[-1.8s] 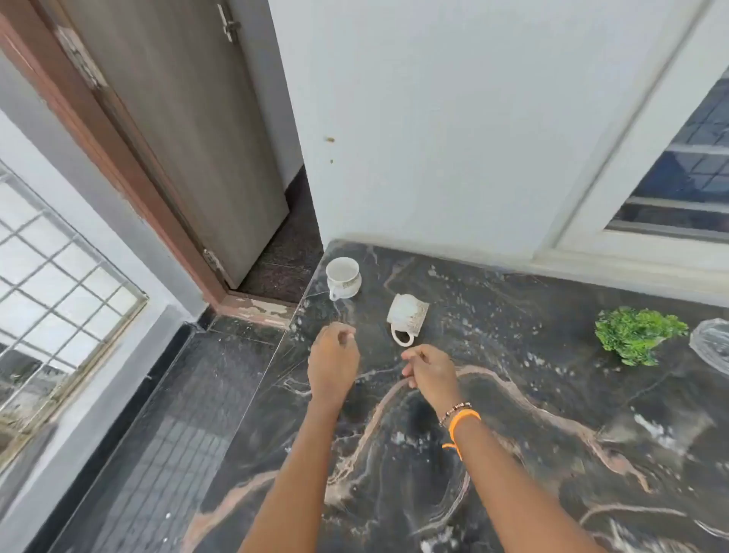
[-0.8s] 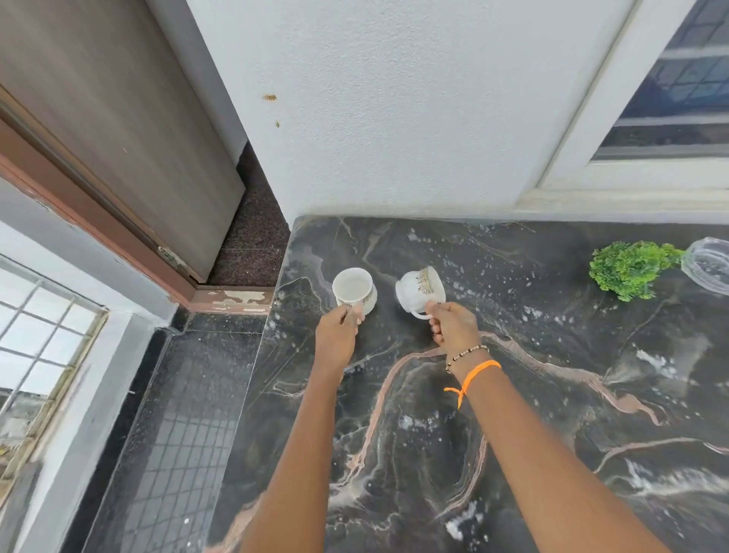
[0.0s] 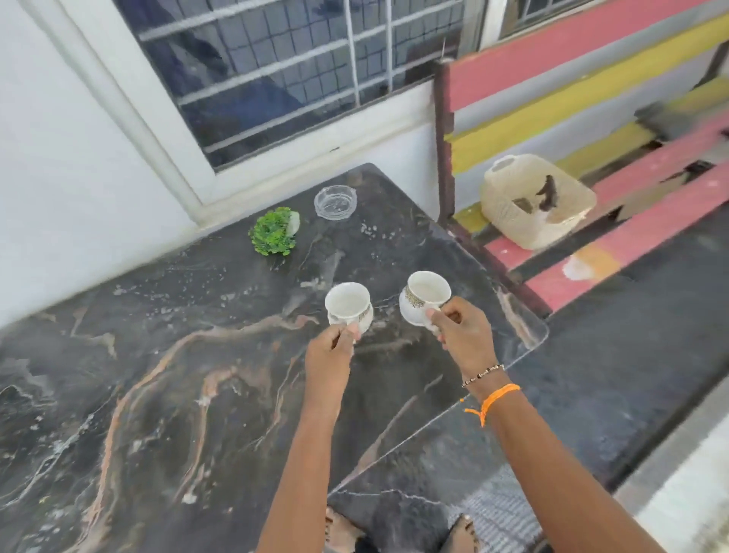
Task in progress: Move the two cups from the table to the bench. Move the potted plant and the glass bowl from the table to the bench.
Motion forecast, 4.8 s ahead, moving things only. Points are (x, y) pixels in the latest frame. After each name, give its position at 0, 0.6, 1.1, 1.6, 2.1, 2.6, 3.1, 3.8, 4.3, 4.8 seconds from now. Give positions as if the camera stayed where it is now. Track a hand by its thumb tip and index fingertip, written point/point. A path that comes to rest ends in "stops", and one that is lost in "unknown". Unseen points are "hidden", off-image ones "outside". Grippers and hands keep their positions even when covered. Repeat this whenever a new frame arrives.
white cup with gold pattern: (349, 307) (597, 271) (594, 252) (577, 265) (569, 266) stops
white cup with gold pattern: (425, 298) (647, 277) (642, 249) (598, 255) (592, 259) stops
small green plant in white pot: (276, 230) (276, 230) (276, 230) (276, 230) (276, 230) (276, 230) (276, 230) (276, 230) (273, 219) (322, 204)
clear glass bowl: (335, 202) (335, 202) (335, 202) (335, 202) (335, 202) (335, 202) (335, 202) (339, 201) (340, 203) (376, 194)
left hand: (353, 325)/(356, 347) (584, 281)/(590, 301) (585, 262)/(589, 273) (576, 278)/(579, 287) (576, 279)/(571, 285) (576, 264)/(576, 260) (461, 238)/(467, 224) (299, 215)/(267, 245) (289, 211)/(272, 227) (339, 215)/(337, 221)
right hand: (428, 308)/(442, 324) (647, 289)/(664, 303) (643, 264)/(656, 267) (605, 271)/(613, 271) (597, 274)/(603, 273) (592, 246)/(594, 245) (466, 216)/(470, 218) (349, 205)/(356, 212) (350, 205)/(358, 207) (390, 199)/(401, 195)

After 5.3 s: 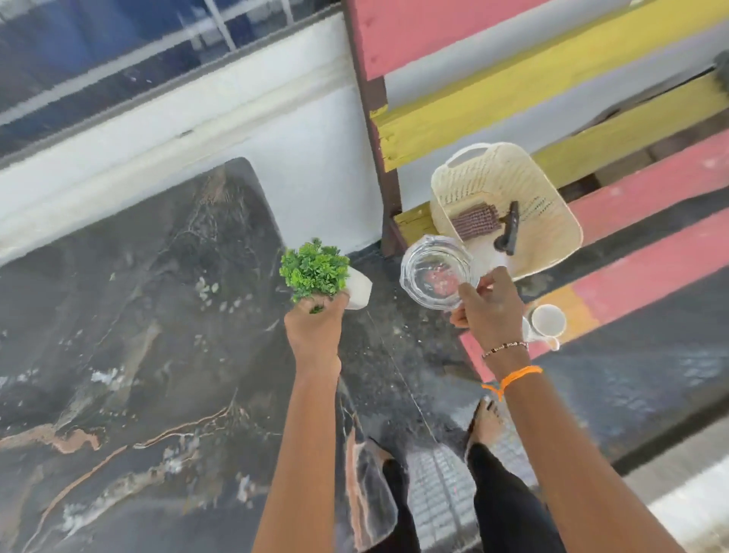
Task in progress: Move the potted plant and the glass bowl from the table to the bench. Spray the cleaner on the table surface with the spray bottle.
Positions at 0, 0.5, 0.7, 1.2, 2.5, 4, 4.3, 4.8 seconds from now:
small green plant in white pot: (325, 276) (580, 286) (619, 280) (611, 278) (611, 300) (611, 300) hidden hidden
clear glass bowl: (439, 273) (662, 303) (671, 304) (646, 290) (640, 289) (640, 289) hidden hidden
white spray bottle with black trigger: (497, 243) (497, 243) (497, 243) (497, 243) (497, 243) (398, 393) outside outside
left hand: (344, 289)/(332, 310) (584, 311)/(581, 317) (618, 311)/(618, 308) (602, 307)/(606, 299) (613, 300)/(607, 280) (331, 459)/(337, 442) outside outside
right hand: (459, 282)/(477, 287) (661, 320)/(681, 329) (672, 321)/(687, 328) (651, 312)/(658, 308) (649, 292)/(638, 283) (382, 375)/(369, 302) outside outside

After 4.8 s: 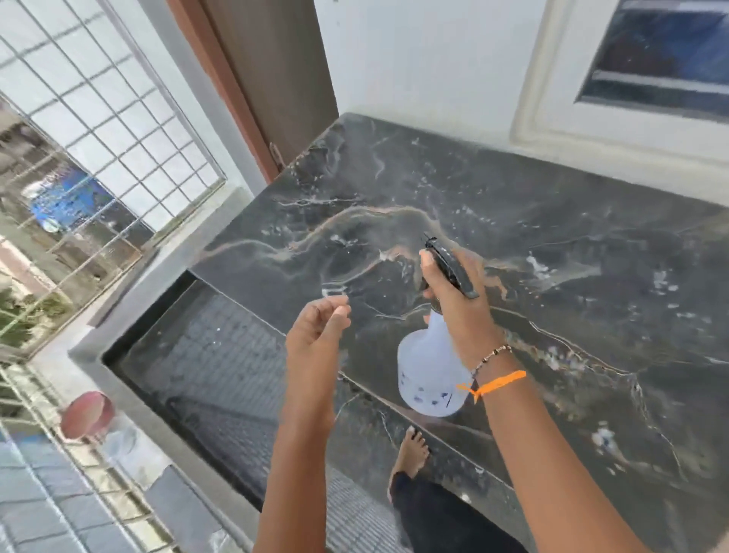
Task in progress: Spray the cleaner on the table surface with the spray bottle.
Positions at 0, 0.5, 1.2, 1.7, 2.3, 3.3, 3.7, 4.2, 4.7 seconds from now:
white spray bottle with black trigger: (435, 351) (364, 215) (327, 202) (362, 228) (480, 281) (483, 292) (308, 281) (259, 301) (315, 347)
left hand: (345, 307)/(355, 299) (329, 170)/(333, 164) (329, 204)/(329, 182) (358, 217)/(366, 196) (459, 259)/(476, 234) (464, 291)/(475, 248) (297, 298)/(286, 256) (274, 307)/(267, 265) (308, 331)/(320, 283)
right hand: (420, 254)/(418, 265) (371, 154)/(367, 175) (354, 158)/(344, 170) (413, 178)/(397, 194) (545, 215)/(523, 236) (525, 229)/(515, 247) (311, 214)/(318, 249) (281, 228)/(285, 257) (365, 272)/(356, 291)

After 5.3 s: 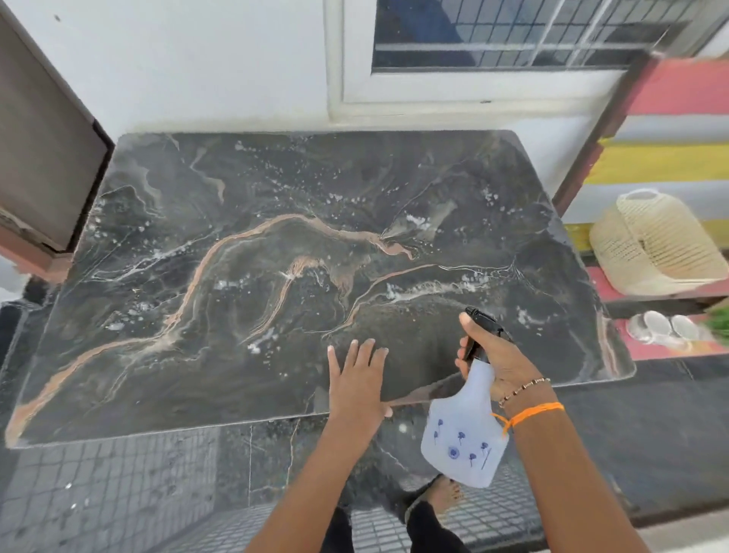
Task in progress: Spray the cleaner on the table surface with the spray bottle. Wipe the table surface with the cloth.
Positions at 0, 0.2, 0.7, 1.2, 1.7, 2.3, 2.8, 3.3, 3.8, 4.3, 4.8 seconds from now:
white spray bottle with black trigger: (466, 422) (508, 417) (632, 413) (728, 298) outside (674, 252) stops
red checkered cloth: (638, 244) (638, 244) (638, 244) (638, 244) (638, 244) (638, 244) (638, 244) (619, 246) (651, 213) (660, 165) (561, 271)
left hand: (387, 401)/(381, 340) (428, 396)/(414, 331) (527, 370)/(501, 326) (671, 292)/(660, 273) (726, 246)/(716, 237) (697, 233)/(691, 229) (684, 227)/(679, 224) (671, 223)/(666, 222) (672, 215)/(671, 212) (642, 179)/(635, 187) (549, 273)/(570, 268)
right hand: (456, 316)/(460, 341) (511, 326)/(514, 342) (622, 313)/(613, 330) outside outside (668, 252)/(671, 249) (696, 251)/(676, 242) (634, 249)/(626, 241) (652, 218)/(659, 214) (683, 158)/(683, 153) (559, 263)/(561, 261)

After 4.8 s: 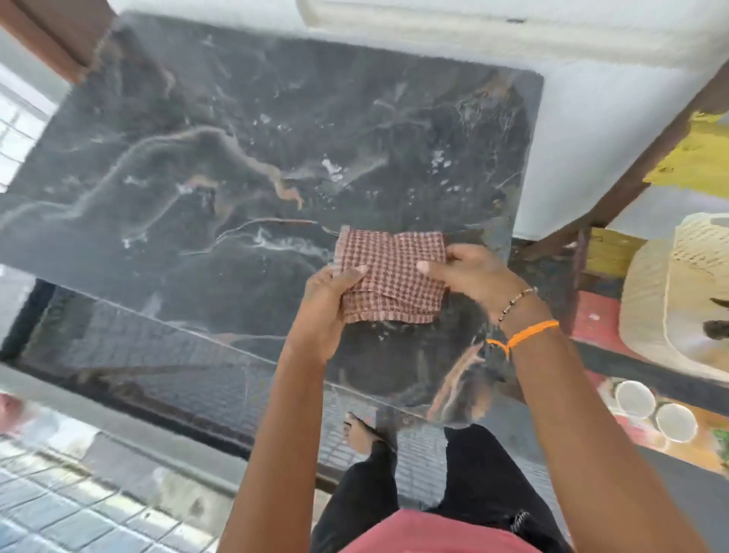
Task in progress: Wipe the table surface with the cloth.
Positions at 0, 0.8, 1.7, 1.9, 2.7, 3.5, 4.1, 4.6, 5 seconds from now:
red checkered cloth: (391, 276) (121, 209) (77, 147) (50, 134) (71, 106) (108, 57) (184, 40) (126, 62) (236, 50)
left hand: (369, 272)/(380, 275) (85, 221)/(81, 206) (13, 177)/(16, 145) (9, 173)/(7, 138) (55, 166)/(30, 123) (85, 143)/(63, 99) (97, 142)/(72, 94) (101, 146)/(79, 97) (126, 157)/(112, 103)
right hand: (416, 268)/(421, 266) (113, 197)/(108, 180) (55, 163)/(75, 141) (25, 150)/(41, 128) (51, 119)/(65, 97) (86, 67)/(97, 43) (169, 45)/(191, 25) (104, 73)/(114, 49) (221, 50)/(242, 31)

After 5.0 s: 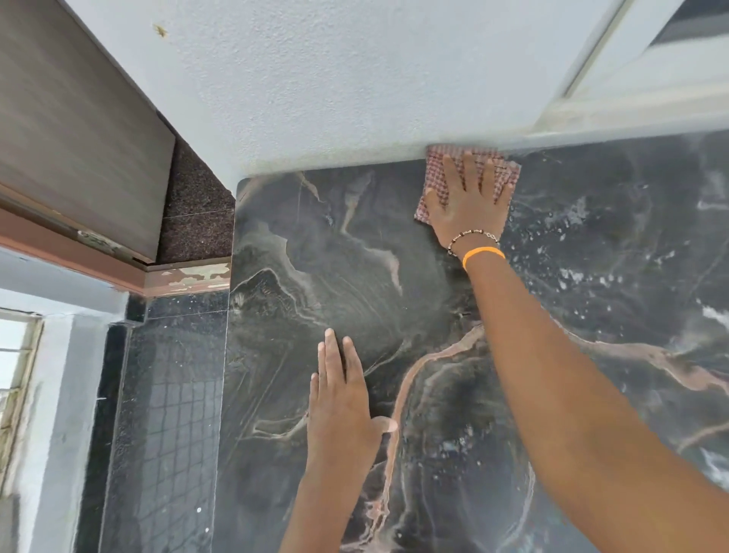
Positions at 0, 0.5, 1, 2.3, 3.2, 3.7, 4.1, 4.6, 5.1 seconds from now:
red checkered cloth: (467, 189) (406, 273) (537, 298) (506, 470) (662, 406) outside (601, 282) outside (524, 181)
left hand: (394, 403)/(338, 328) (396, 407)/(340, 332) (428, 477)/(346, 387) (433, 549)/(363, 457) (607, 469)/(549, 370) (644, 390)/(569, 317) (636, 392)/(567, 317) (642, 346)/(564, 280) (616, 340)/(560, 277)
right hand: (432, 193)/(448, 160) (370, 292)/(378, 246) (502, 318)/(508, 272) (459, 503)/(454, 446) (621, 424)/(609, 374) (693, 280)/(689, 241) (579, 311)/(560, 272) (687, 233)/(695, 196) (499, 198)/(495, 163)

